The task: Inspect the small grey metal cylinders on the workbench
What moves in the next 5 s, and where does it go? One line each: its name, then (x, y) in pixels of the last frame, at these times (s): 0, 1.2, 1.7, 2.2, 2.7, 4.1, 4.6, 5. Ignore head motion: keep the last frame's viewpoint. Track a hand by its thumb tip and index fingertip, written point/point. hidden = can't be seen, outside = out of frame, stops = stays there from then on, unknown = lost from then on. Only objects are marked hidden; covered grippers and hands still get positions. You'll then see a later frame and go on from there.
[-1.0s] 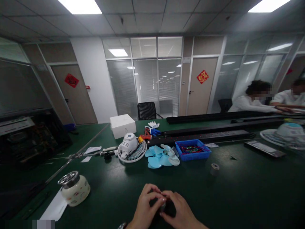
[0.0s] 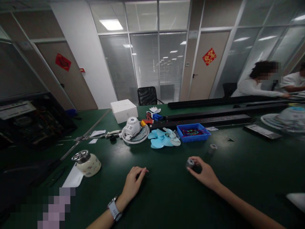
small grey metal cylinder: (191, 163) (226, 158) stops
small grey metal cylinder: (212, 149) (212, 149) (212, 149) (212, 149) (212, 149) (158, 172) (161, 171) (210, 150)
left hand: (145, 170)/(148, 171) (143, 168)/(142, 178) (143, 169)/(143, 178) (144, 169)/(143, 179) (144, 170)/(143, 179) (156, 167)/(156, 167) (144, 171)/(147, 166) (137, 169)/(142, 170)
right hand: (190, 168)/(189, 160) (226, 154)/(220, 150) (231, 155)/(226, 152) (233, 155)/(227, 152) (219, 150)/(220, 142) (155, 180)/(152, 164) (160, 179)/(155, 163) (210, 154)/(202, 143)

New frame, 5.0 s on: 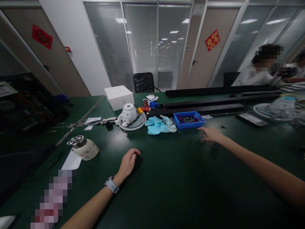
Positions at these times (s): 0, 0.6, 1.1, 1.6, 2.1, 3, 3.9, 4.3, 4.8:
small grey metal cylinder: (219, 142) (219, 142) (219, 142) (219, 142) (219, 142) (168, 155) (156, 155) (181, 150) (213, 145)
left hand: (135, 154)/(140, 154) (133, 155)/(132, 162) (134, 155)/(132, 162) (134, 155)/(132, 162) (134, 155)/(133, 162) (148, 158)/(150, 153) (147, 159)/(147, 155) (135, 152)/(140, 150) (134, 154)/(137, 160)
right hand: (203, 140)/(197, 130) (144, 162)/(143, 155) (194, 134)/(193, 133) (212, 132)/(211, 132) (212, 134)/(215, 133) (167, 160)/(165, 150) (153, 162)/(153, 153) (180, 156)/(179, 148) (207, 146)/(215, 137)

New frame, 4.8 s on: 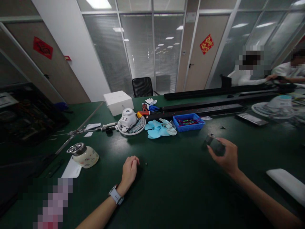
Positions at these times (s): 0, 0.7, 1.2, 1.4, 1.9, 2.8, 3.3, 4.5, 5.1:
small grey metal cylinder: (214, 146) (223, 146) stops
small grey metal cylinder: (209, 139) (209, 139) (209, 139) (209, 139) (209, 139) (210, 135) (163, 160) (160, 161) (210, 136)
tiny metal screw: (146, 163) (149, 164) (226, 142) (224, 141) hidden hidden hidden hidden hidden
left hand: (136, 159)/(139, 164) (137, 160)/(137, 167) (137, 160)/(138, 167) (137, 159)/(138, 167) (138, 160)/(138, 167) (138, 160)/(138, 167) (151, 162)/(152, 157) (148, 166)/(147, 162) (144, 160)/(144, 158)
right hand: (209, 147)/(216, 138) (151, 164)/(150, 162) (228, 141)/(226, 140) (227, 141)/(225, 142) (225, 141)/(224, 142) (210, 140)/(206, 135) (161, 168)/(158, 158) (157, 169)/(156, 158) (209, 139)/(207, 134)

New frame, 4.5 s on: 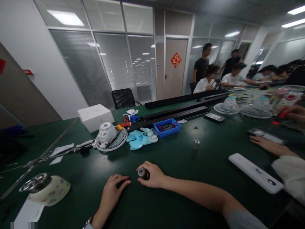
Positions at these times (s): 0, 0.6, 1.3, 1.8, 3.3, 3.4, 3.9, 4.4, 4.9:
small grey metal cylinder: (196, 145) (196, 145) (196, 145) (196, 145) hidden (198, 143) (196, 145) (149, 166) (145, 171)
small grey metal cylinder: (142, 173) (186, 138) stops
left hand: (131, 181)/(130, 178) (126, 177)/(127, 174) (118, 175)/(120, 175) (118, 175)/(119, 175) (120, 175)/(122, 179) (120, 175)/(122, 179) (120, 176)/(122, 179) (128, 178)/(128, 172) (142, 168)/(144, 167)
right hand: (140, 182)/(138, 171) (185, 141)/(183, 137) (127, 188)/(125, 185) (159, 145)/(157, 144) (190, 137)/(189, 132) (192, 141)/(193, 134) (194, 147)/(193, 141) (147, 174)/(145, 165) (140, 180)/(139, 172)

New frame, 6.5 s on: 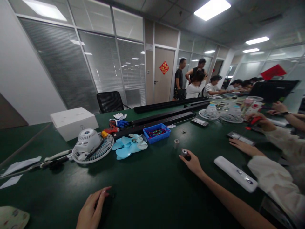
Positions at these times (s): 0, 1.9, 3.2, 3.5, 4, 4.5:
small grey metal cylinder: (176, 144) (176, 144) (177, 143) (164, 153) (132, 190) (129, 190)
left hand: (106, 194)/(109, 189) (99, 193)/(103, 190) (101, 194)/(106, 190) (107, 191)/(112, 185) (130, 187)/(131, 185) (115, 199)/(116, 194)
right hand: (181, 156)/(183, 149) (184, 150)/(181, 148) (176, 146)/(177, 142) (161, 160)/(160, 153) (130, 195)/(127, 188) (128, 197)/(125, 188)

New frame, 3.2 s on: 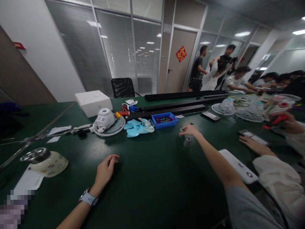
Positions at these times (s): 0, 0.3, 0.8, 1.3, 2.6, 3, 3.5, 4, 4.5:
small grey metal cylinder: (187, 141) (187, 141) (187, 141) (187, 141) (187, 141) (187, 141) (187, 141) (187, 141) (152, 150)
small grey metal cylinder: (183, 131) (168, 137) (138, 159) (135, 158) (180, 133) stops
left hand: (115, 157)/(118, 157) (120, 156)/(123, 153) (137, 156)/(138, 156) (125, 163)/(125, 161) (109, 158)/(113, 156) (111, 157)/(113, 156) (112, 158)/(114, 156) (113, 158)/(114, 156) (120, 158)/(120, 155)
right hand: (181, 134)/(182, 130) (165, 142)/(165, 137) (137, 163)/(134, 158) (135, 164)/(133, 157) (123, 167)/(122, 162) (170, 131)/(169, 130) (184, 130)/(185, 129) (189, 136)/(189, 134) (152, 156)/(150, 149)

